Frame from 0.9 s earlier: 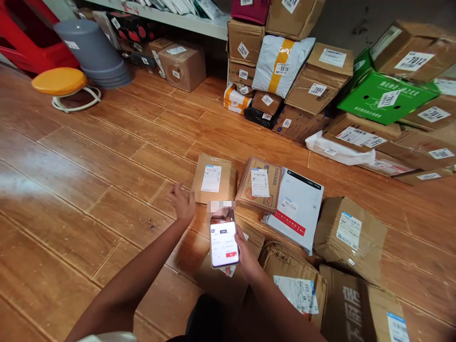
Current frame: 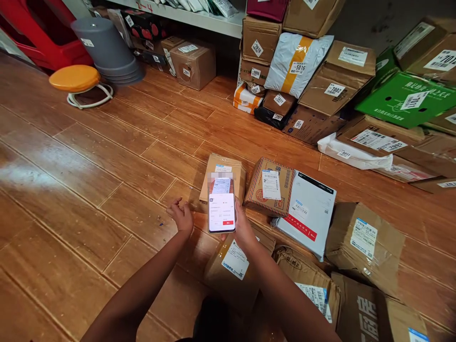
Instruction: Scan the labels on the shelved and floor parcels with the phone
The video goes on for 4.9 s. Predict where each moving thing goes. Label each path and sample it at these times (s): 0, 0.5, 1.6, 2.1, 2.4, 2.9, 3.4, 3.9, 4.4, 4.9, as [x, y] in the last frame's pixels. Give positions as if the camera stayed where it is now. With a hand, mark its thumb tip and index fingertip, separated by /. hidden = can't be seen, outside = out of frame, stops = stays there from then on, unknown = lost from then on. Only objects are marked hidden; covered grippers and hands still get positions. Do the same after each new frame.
smartphone: [221, 202] [222, 206] [229, 277] [261, 249] [283, 266] [335, 307] outside outside outside outside
narrow cardboard box with large white Chinese characters: [378, 314] [378, 314] [378, 314] [378, 314] [378, 314] [378, 314] [378, 314] [385, 329] [374, 320] [352, 317]
left hand: [186, 204]/[182, 200] [186, 205]/[182, 201] [209, 203]/[207, 199] [246, 207]/[247, 205] [273, 212]/[274, 209] [288, 229]/[286, 223] outside outside outside outside
right hand: [234, 200]/[224, 194] [228, 215]/[226, 197] [229, 310]/[231, 260] [263, 272]/[266, 246] unknown

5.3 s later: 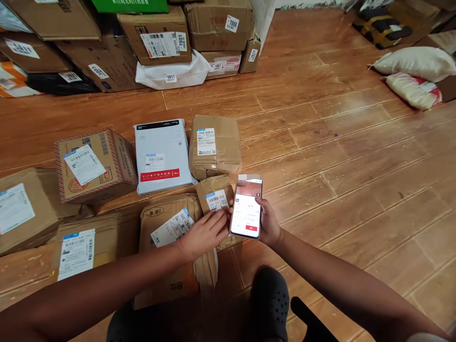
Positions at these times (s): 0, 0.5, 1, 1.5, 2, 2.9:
smartphone: [247, 207] [236, 206] [265, 194] [268, 212] [264, 204] [264, 204]
narrow cardboard box with large white Chinese characters: [216, 201] [213, 204] [226, 206] [225, 207] [226, 206] [230, 207]
left hand: [222, 230]/[229, 224] [213, 227]/[222, 220] [224, 224]/[231, 215] [224, 224]/[232, 215] [224, 224]/[232, 215] [230, 239]/[227, 213]
right hand: [254, 200]/[235, 203] [237, 215]/[230, 208] [267, 190]/[255, 193] [265, 201]/[278, 192] [235, 198]/[234, 184] [239, 197]/[239, 185]

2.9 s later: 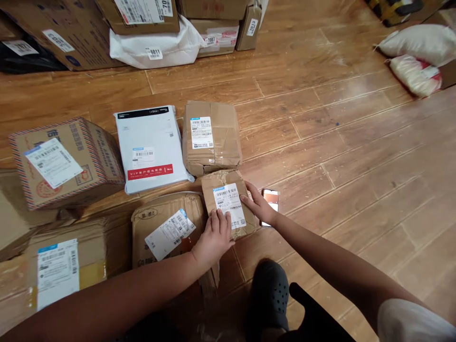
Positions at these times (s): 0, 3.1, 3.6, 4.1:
smartphone: [270, 205] [249, 277] [248, 276] [243, 295]
right hand: [241, 196]/[241, 182] [270, 338]/[248, 256] [270, 341]/[246, 255] outside/[236, 266]

